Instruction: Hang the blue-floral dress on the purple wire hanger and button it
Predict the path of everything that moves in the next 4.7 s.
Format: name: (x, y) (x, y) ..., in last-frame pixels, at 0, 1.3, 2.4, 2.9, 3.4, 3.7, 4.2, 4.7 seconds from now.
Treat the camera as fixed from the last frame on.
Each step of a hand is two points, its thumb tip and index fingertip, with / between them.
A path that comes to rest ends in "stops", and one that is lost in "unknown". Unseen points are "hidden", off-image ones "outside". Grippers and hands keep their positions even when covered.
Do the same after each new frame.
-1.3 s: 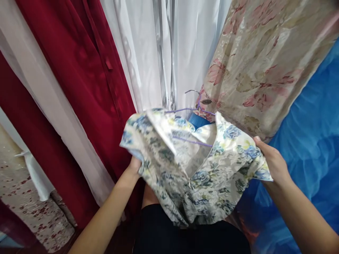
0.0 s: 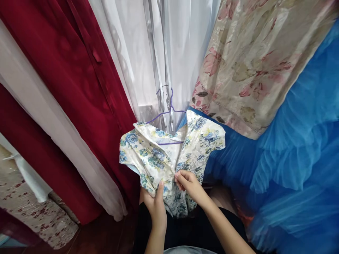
blue-floral white dress: (174, 162) (183, 160) (198, 148) (203, 162) (196, 192) (209, 200) (171, 166) (170, 159)
purple wire hanger: (172, 117) (172, 117) (172, 117) (172, 117) (172, 117) (172, 117) (172, 117) (179, 115)
left hand: (162, 182)/(147, 173) (171, 146)/(172, 136) unknown
right hand: (175, 174)/(177, 184) (182, 125)/(181, 132) (193, 155)/(192, 161) (213, 167)/(212, 172) (207, 175)/(188, 179) (219, 206)/(208, 196) (193, 138)/(186, 126) (192, 139)/(190, 134)

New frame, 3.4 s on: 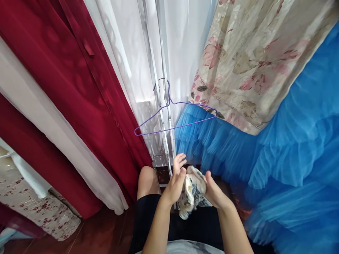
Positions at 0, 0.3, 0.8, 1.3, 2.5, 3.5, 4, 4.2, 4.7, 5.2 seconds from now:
blue-floral white dress: (193, 189) (206, 197) (168, 163) (167, 156) (172, 157) hidden hidden hidden (159, 151) (164, 148)
purple wire hanger: (172, 115) (172, 115) (172, 115) (174, 111) (168, 109) hidden hidden hidden (166, 108) (164, 108)
left hand: (187, 169)/(192, 160) (191, 200)/(188, 199) (140, 141)/(140, 141) (150, 124)/(153, 119) (126, 141)/(126, 142) unknown
right hand: (203, 172)/(185, 176) (215, 204)/(204, 193) (190, 134)/(183, 123) (189, 135)/(187, 131) (216, 115)/(207, 124) (280, 219)/(213, 201) (225, 216)/(204, 216) (241, 205)/(219, 202) (232, 177)/(227, 186) (179, 157)/(185, 165)

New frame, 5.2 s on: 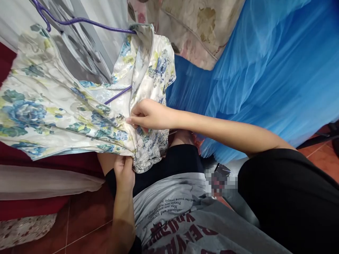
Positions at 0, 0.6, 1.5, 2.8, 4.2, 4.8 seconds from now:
blue-floral white dress: (101, 116) (101, 120) (109, 119) (141, 124) (149, 113) (130, 118)
left hand: (132, 152)/(128, 141) (103, 153)/(91, 152) (129, 141)/(130, 139) unknown
right hand: (126, 123)/(138, 129) (132, 133)/(135, 132) (66, 65)/(76, 74) (156, 121)/(157, 127) (153, 48)/(157, 46) (122, 59)/(124, 62)

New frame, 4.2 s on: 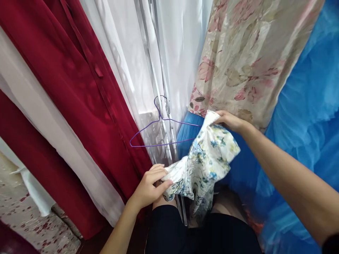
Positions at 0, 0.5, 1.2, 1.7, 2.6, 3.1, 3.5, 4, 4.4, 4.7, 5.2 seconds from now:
blue-floral white dress: (202, 164) (184, 163) (175, 160) (184, 158) (139, 205) (178, 160) (168, 165) (176, 166) (178, 166) (177, 166) (181, 165)
purple wire hanger: (163, 129) (163, 129) (160, 122) (162, 116) (145, 148) (183, 111) (171, 122) (173, 120) stops
left hand: (172, 180)/(166, 186) (143, 166)/(141, 166) (129, 128)/(128, 128) (150, 126)/(150, 126) (166, 125)/(171, 122) unknown
right hand: (209, 125)/(211, 122) (190, 129)/(190, 130) (191, 128)/(186, 138) (204, 111)/(202, 118) (194, 162)/(197, 150) (219, 131)/(226, 129) (210, 143)/(212, 131) (181, 177)/(181, 192) (189, 174)/(191, 179) (190, 177)/(193, 187) (190, 180)/(189, 189)

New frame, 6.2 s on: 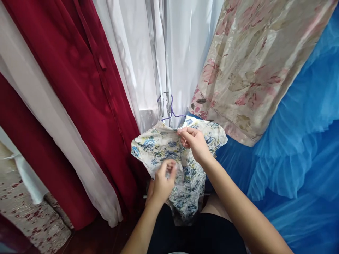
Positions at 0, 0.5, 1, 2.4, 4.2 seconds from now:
blue-floral white dress: (180, 161) (175, 158) (179, 159) (209, 210) hidden
left hand: (176, 167)/(176, 163) (159, 123)/(161, 124) (127, 144)/(128, 146) (182, 215)/(175, 214) unknown
right hand: (178, 130)/(180, 137) (172, 144)/(178, 149) (165, 168)/(171, 172) (245, 211)/(227, 201) unknown

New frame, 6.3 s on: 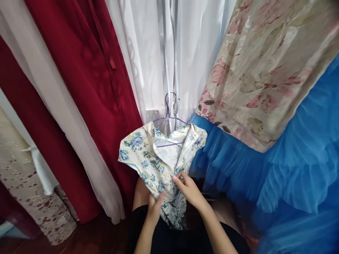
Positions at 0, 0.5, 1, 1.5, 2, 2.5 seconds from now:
blue-floral white dress: (164, 166) (169, 167) (171, 162) (170, 164) (169, 162) (168, 161)
right hand: (175, 178)/(178, 183) (174, 188)/(176, 197) (174, 133)/(174, 140) (174, 132)/(174, 138) (168, 140)/(173, 145) (166, 169)/(170, 175)

